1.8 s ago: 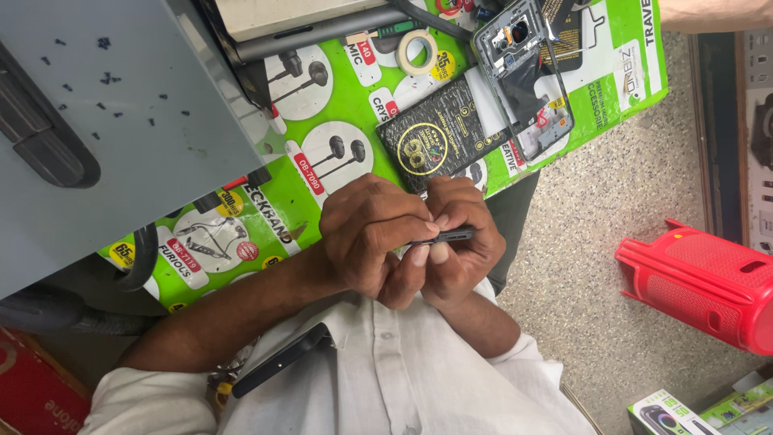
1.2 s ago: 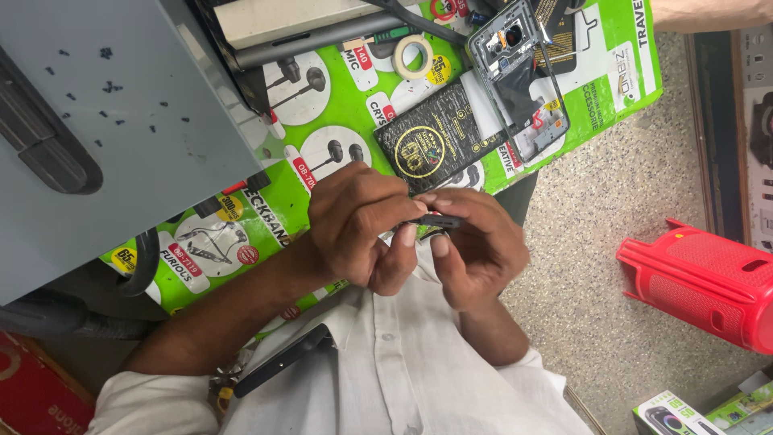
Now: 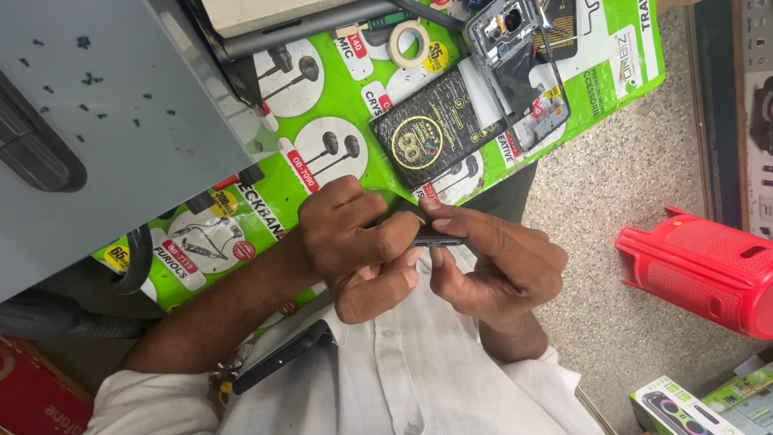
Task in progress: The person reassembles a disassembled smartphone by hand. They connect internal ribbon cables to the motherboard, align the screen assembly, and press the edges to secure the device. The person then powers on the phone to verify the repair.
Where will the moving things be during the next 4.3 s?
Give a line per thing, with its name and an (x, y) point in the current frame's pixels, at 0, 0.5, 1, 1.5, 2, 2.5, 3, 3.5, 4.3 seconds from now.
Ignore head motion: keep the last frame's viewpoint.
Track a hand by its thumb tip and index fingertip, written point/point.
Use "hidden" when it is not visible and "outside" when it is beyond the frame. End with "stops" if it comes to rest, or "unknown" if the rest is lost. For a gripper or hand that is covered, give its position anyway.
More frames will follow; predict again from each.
opened smartphone with exposed battery: (420, 230) (416, 226) (428, 209) (394, 233) (403, 221) (392, 231) (392, 235) (407, 217) (432, 204)
left hand: (407, 224)/(408, 271) (405, 232)/(408, 265) (414, 210)/(401, 196) (421, 170)/(422, 151) (418, 178)/(434, 150) (417, 150)/(423, 154) (419, 149)/(423, 157) (427, 179)/(416, 170) (418, 189)/(422, 175)
right hand: (433, 238)/(449, 211) (428, 237)/(447, 212) (438, 207)/(449, 186) (459, 176)/(449, 161) (465, 177)/(459, 160) (451, 169)/(450, 147) (442, 173)/(441, 147) (434, 181)/(441, 167) (456, 196)/(467, 176)

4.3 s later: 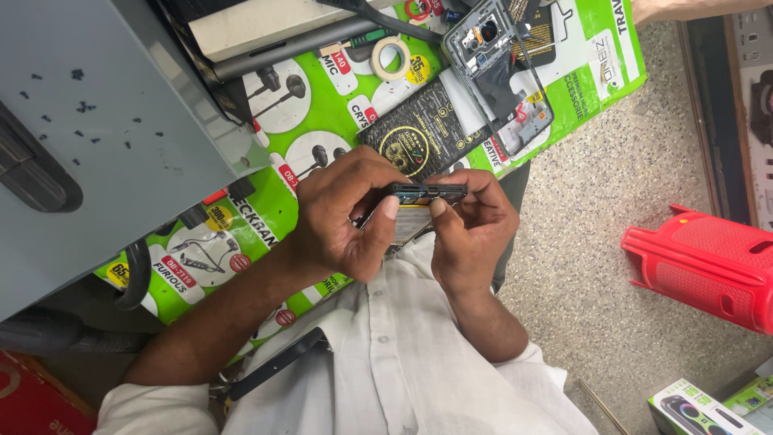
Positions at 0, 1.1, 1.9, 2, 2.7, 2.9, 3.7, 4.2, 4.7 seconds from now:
opened smartphone with exposed battery: (413, 210) (420, 231) (403, 223) (404, 223) (401, 216) (407, 228) (400, 196) (396, 191) (392, 180)
left hand: (393, 195)/(398, 182) (418, 244)/(410, 210) (407, 261)/(401, 235) (408, 262)/(400, 236) (402, 237)/(404, 239) (415, 240)/(406, 226) (418, 159)/(408, 137) (412, 168)/(402, 144) (394, 163)/(389, 139)
right hand: (438, 201)/(447, 183) (430, 234)/(442, 218) (419, 235)/(431, 227) (420, 234)/(433, 228) (428, 228)/(439, 234) (428, 232)/(437, 225) (417, 176)/(431, 139) stops

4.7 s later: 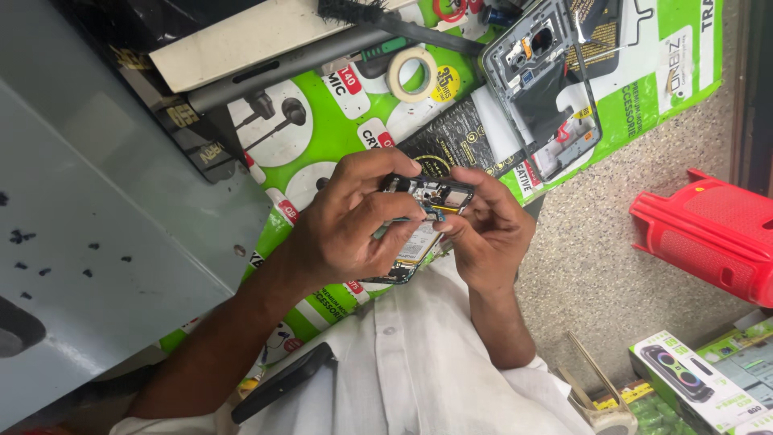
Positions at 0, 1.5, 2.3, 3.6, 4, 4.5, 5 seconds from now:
left hand: (415, 216)/(414, 201) (409, 185)/(387, 172) (409, 174)/(409, 157) (411, 179)/(410, 167) (410, 182)/(413, 170) (408, 182)/(411, 167) (422, 190)/(407, 179)
right hand: (438, 217)/(461, 171) (436, 196)/(445, 158) (437, 182)/(439, 169) (426, 206)/(442, 186) (422, 208)/(430, 193) (440, 197)/(439, 191) (457, 194)/(466, 180)

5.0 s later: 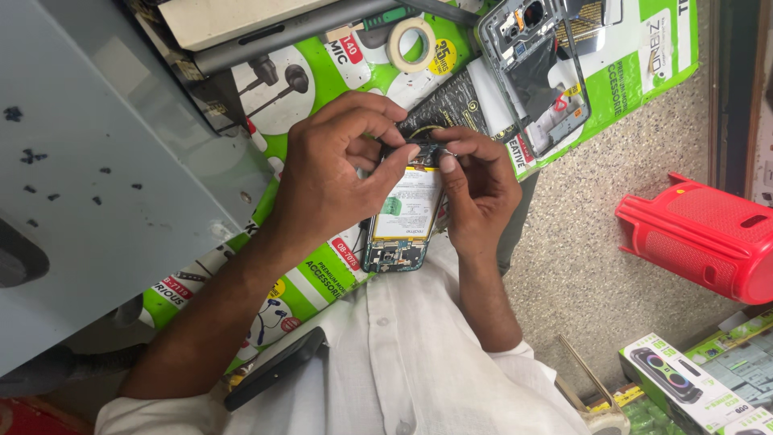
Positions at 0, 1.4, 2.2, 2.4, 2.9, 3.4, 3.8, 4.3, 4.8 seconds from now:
opened smartphone with exposed battery: (402, 207) (412, 210) (428, 209) (427, 208) (415, 210) (414, 199) (412, 202) stops
left hand: (412, 149)/(397, 138) (414, 164)/(405, 156) (418, 223)/(414, 183) (417, 220)/(416, 184) (415, 208)/(408, 182) (419, 199)/(414, 171) (413, 195)/(407, 168) (412, 188)/(407, 171) (411, 185)/(401, 170)
right hand: (446, 159)/(454, 145) (427, 171)/(479, 139) (451, 214)/(442, 186) (451, 214)/(442, 191) (444, 215)/(429, 190) (441, 197)/(448, 172) (438, 190)/(444, 179) (490, 140)/(496, 106) (446, 190)/(453, 157)

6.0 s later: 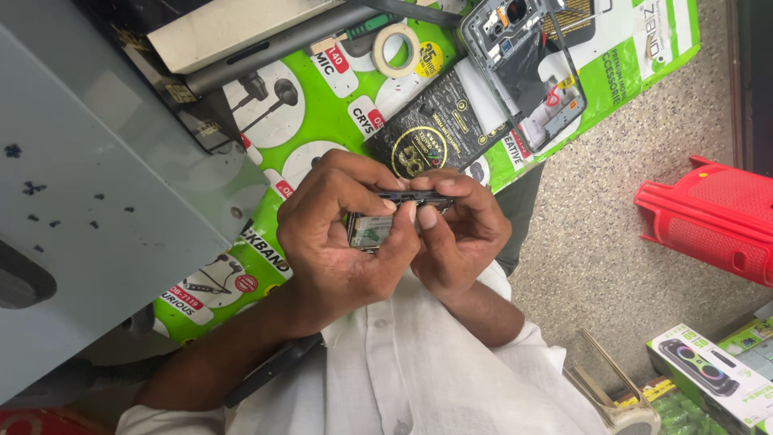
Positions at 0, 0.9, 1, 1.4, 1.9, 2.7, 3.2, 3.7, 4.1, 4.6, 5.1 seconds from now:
opened smartphone with exposed battery: (393, 217) (399, 216) (397, 215) (399, 216) (410, 212) (410, 214) (404, 212) (403, 211) (404, 209) (414, 210) (414, 208)
left hand: (410, 210)/(377, 206) (417, 208)/(387, 181) (416, 210)/(388, 176) (420, 202)/(411, 184) (407, 186)/(417, 158) (395, 178)/(401, 149) (398, 188)/(405, 156) (395, 186)/(403, 158) (395, 182)/(402, 153) (406, 196)/(409, 164) (408, 198)/(410, 167)
right hand: (427, 209)/(443, 185) (430, 214)/(448, 189) (430, 214)/(448, 189) (435, 198)/(452, 189) (449, 181)/(462, 177) (432, 210)/(457, 158) (429, 191)/(452, 186) (440, 199)/(456, 185) (421, 206)/(422, 193) (424, 214)/(482, 188) (423, 211)/(478, 196)

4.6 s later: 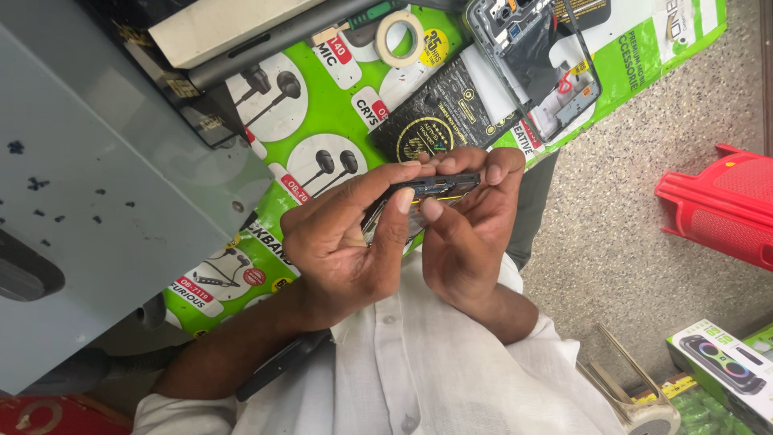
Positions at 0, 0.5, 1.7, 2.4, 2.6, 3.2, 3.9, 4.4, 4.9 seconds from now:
opened smartphone with exposed battery: (414, 204) (414, 202) (414, 204) (422, 206) (422, 205) (421, 207) (406, 207) (406, 210) (400, 220)
left hand: (405, 189)/(406, 157) (406, 192)/(408, 160) (402, 182)/(410, 152) (410, 199)/(412, 169) (410, 200)/(413, 168) (410, 203)/(412, 174) (412, 204)/(407, 167) (399, 173)/(397, 130) (392, 171)/(400, 132)
right hand: (426, 208)/(486, 180) (425, 205)/(482, 189) (427, 202)/(454, 190) (439, 205)/(499, 173) (441, 199)/(500, 169) (437, 202)/(505, 169) (432, 189)/(498, 171) (419, 194)/(422, 144) (420, 201)/(427, 152)

